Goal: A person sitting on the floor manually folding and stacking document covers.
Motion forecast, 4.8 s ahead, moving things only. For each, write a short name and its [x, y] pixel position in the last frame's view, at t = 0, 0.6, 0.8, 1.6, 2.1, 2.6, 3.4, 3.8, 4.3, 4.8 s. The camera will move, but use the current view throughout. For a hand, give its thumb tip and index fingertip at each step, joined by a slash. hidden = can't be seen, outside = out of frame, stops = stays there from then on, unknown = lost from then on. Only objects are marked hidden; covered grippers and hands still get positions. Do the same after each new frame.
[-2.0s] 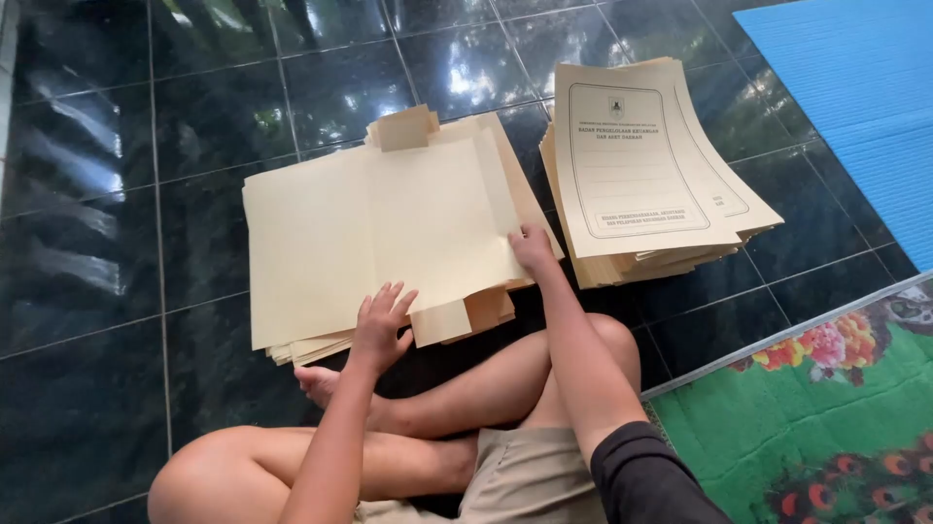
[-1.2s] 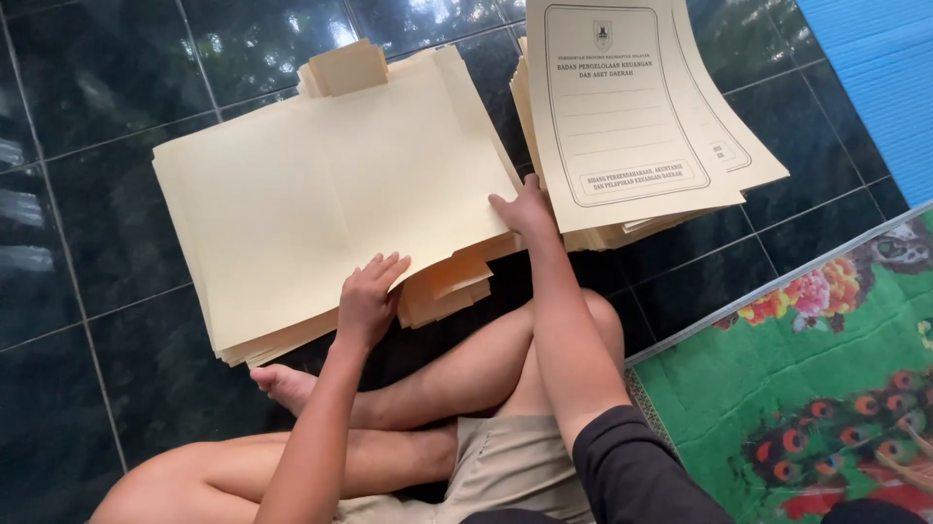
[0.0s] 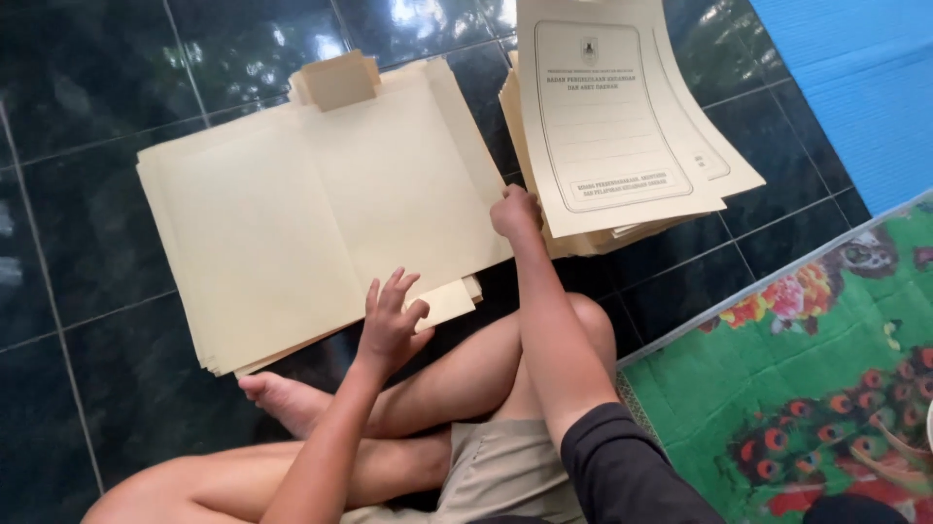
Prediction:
cream printed document folder: [329, 215] [323, 217] [320, 214] [331, 218] [291, 232] [291, 232] [291, 232] [291, 232] [291, 232] hidden
cream printed document folder: [606, 114] [606, 114] [606, 114] [606, 114] [606, 114] [573, 132] [350, 209] [327, 209] [331, 233] [329, 241]
left hand: [432, 323]/[418, 314] [427, 305]/[420, 293] [425, 306]/[422, 291] [429, 324]/[420, 284] [500, 203]/[494, 197] [525, 183]/[524, 175] [295, 327]/[294, 307] [292, 313]/[284, 289] [346, 313]/[333, 290] [292, 317]/[400, 346]
right hand: [503, 204]/[506, 194] [502, 195]/[495, 197] [501, 196]/[495, 197] [485, 221]/[512, 195] [552, 159]/[576, 137] [604, 146]/[618, 130] [408, 233]/[427, 193] [406, 250]/[367, 229] [330, 354]/[291, 296] [354, 314]/[359, 277]

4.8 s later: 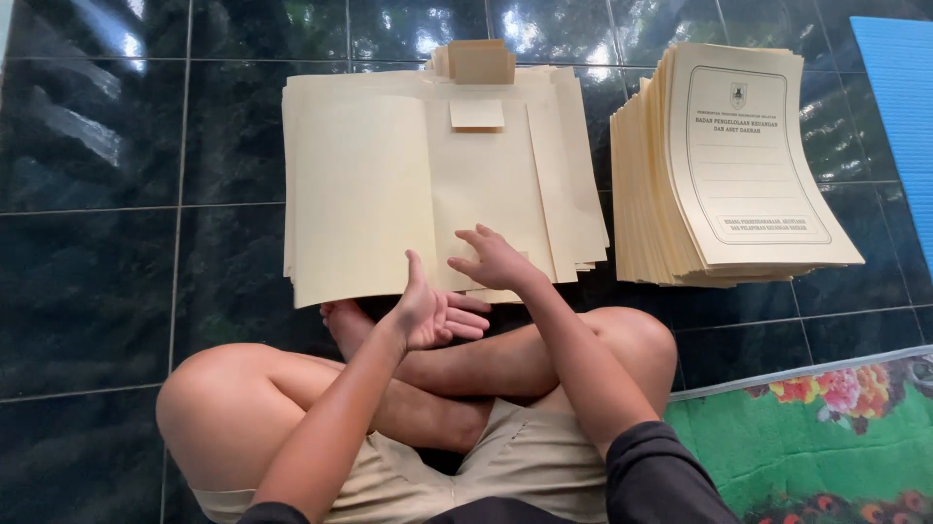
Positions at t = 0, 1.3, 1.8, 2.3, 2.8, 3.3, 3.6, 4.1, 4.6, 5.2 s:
cream printed document folder: [432, 195] [426, 199] [423, 209] [424, 213] [424, 211] [431, 192] [430, 190] [430, 189] stops
left hand: [406, 246]/[484, 304] [469, 313]/[462, 259] [472, 309]/[463, 259] [476, 310]/[463, 256] [489, 307]/[462, 260] [485, 303]/[464, 261] [483, 309]/[469, 265] [483, 310]/[480, 305] [477, 290]/[470, 275] [477, 287]/[480, 258]
right hand: [451, 263]/[459, 234] [527, 195]/[550, 179] [524, 158]/[538, 141] [525, 131]/[534, 108] [532, 162]/[540, 141] [561, 232]/[558, 234] [562, 276]/[565, 279] [514, 287]/[519, 282] [502, 282]/[517, 278] [497, 296]/[505, 271]

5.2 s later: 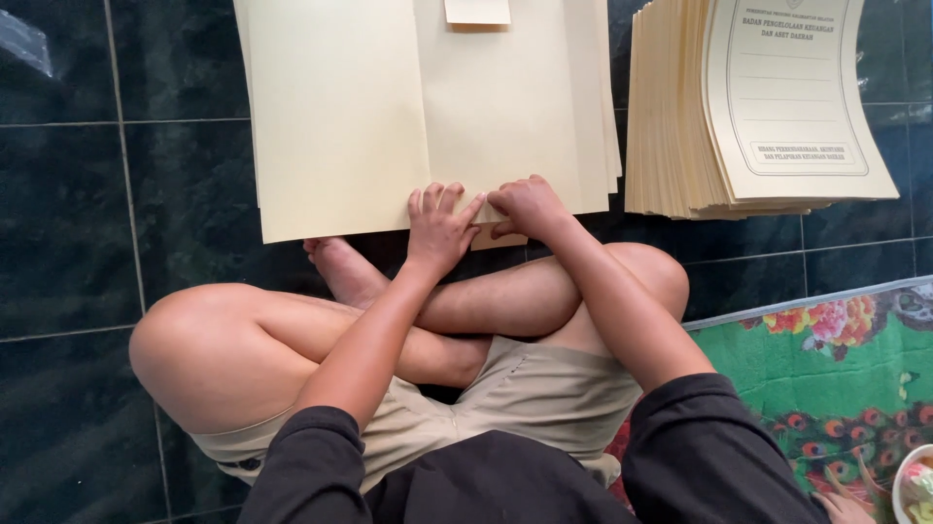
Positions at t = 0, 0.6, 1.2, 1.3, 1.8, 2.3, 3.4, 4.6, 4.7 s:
cream printed document folder: [423, 102] [430, 110] [434, 155] [432, 162] [438, 188] [431, 187] [412, 108] [402, 101] [403, 98]
left hand: [477, 228]/[482, 195] [483, 225]/[483, 195] [478, 174]/[449, 101] [477, 129]/[454, 92] [466, 131]/[451, 95] [464, 129]/[451, 93] [450, 225]/[466, 201] [451, 200]/[463, 182] [453, 203]/[465, 181]
right hand: [497, 237]/[507, 211] [505, 187]/[511, 163] [473, 108]/[483, 78] [466, 100]/[478, 68] [447, 56]/[464, 26] [441, 63]/[464, 26] [563, 174]/[589, 156] [566, 145]/[605, 133] [566, 144]/[606, 131]

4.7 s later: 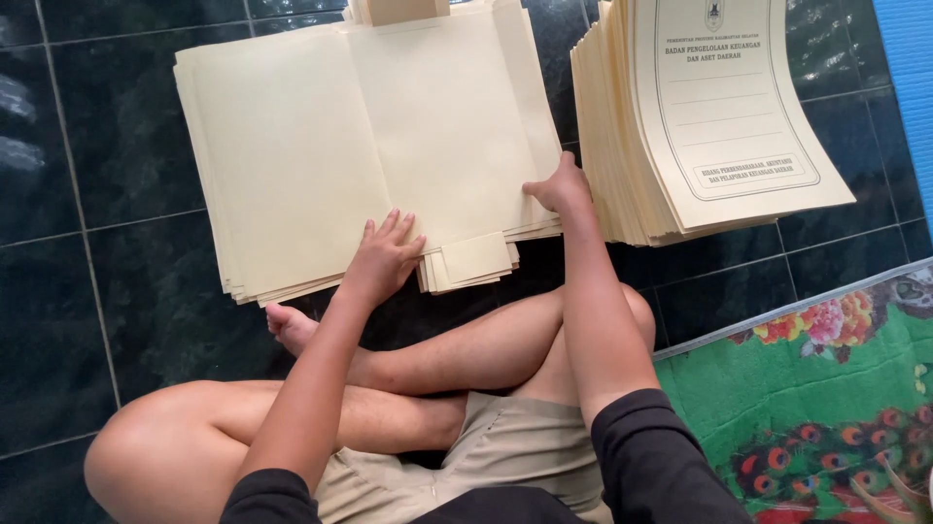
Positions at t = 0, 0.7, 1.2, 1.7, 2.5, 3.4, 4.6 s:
cream printed document folder: [373, 151] [341, 150] [341, 150] [341, 150] [341, 150] [341, 150] hidden
cream printed document folder: [726, 96] [726, 96] [726, 96] [696, 103] [419, 131] [406, 156] [376, 137]
left hand: [416, 263]/[425, 240] [476, 226]/[472, 206] [720, 184]/[666, 191] [650, 165]/[640, 137] [370, 245]/[357, 215] [369, 247]/[392, 232] [413, 265]/[410, 246]
right hand: [521, 187]/[562, 166] [569, 147]/[606, 132] [808, 164]/[812, 164] [796, 155]/[805, 155] [482, 178]/[492, 146] [397, 244]/[410, 190] [444, 232]/[437, 196]

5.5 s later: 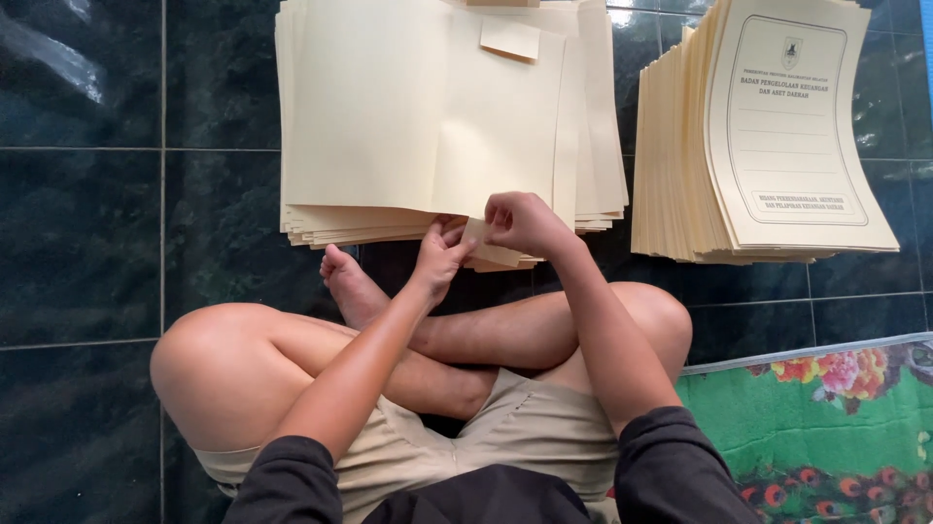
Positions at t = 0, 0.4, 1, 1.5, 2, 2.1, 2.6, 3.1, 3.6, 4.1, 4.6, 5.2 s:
cream printed document folder: [440, 111] [443, 117] [438, 115] [432, 112] [430, 106] [431, 107] [418, 118] [419, 136] [422, 135] [414, 145] [412, 160] [409, 166]
left hand: [480, 241]/[456, 212] [477, 240]/[465, 221] [463, 232]/[447, 217] [478, 231]/[438, 255] [512, 251]/[478, 186] [514, 243]/[487, 175] [471, 240]/[505, 183] [492, 262]/[535, 229] [513, 266]/[533, 197] [478, 257]/[478, 215] stops
right hand: [491, 240]/[492, 229] [500, 202]/[513, 187] [539, 190]/[570, 199] [589, 165]/[596, 160] [575, 136]/[566, 134] [555, 145]/[547, 137] [537, 145]/[525, 143] [560, 136]/[547, 157] [560, 125]/[603, 102] [496, 180]/[511, 150] [464, 112]/[491, 90] [420, 83]/[453, 52]

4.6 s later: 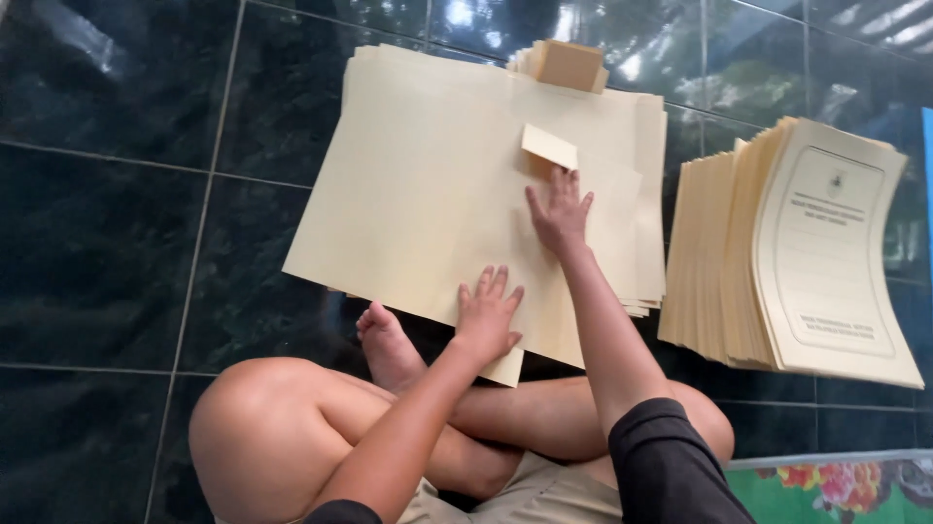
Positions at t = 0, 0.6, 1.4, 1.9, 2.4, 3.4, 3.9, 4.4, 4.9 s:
cream printed document folder: [464, 221] [461, 242] [458, 175] [463, 164] [447, 170] [402, 161] stops
cream printed document folder: [834, 247] [834, 247] [834, 247] [834, 247] [834, 247] [801, 275] [789, 274] [619, 215] [594, 192]
left hand: [516, 335]/[519, 290] [517, 339]/[517, 293] [464, 326]/[498, 291] [476, 324]/[491, 295] [518, 329]/[520, 303] [799, 365]/[769, 369] [768, 340]/[766, 352] [552, 299]/[548, 273] [487, 295]/[487, 277]
right hand: [527, 186]/[555, 168] [491, 149]/[526, 123] [588, 285]/[610, 268] [623, 310]/[640, 286] [682, 293]/[698, 281] [894, 391]/[882, 402] [895, 383]/[891, 391] [765, 324]/[775, 304] [679, 329]/[741, 289]

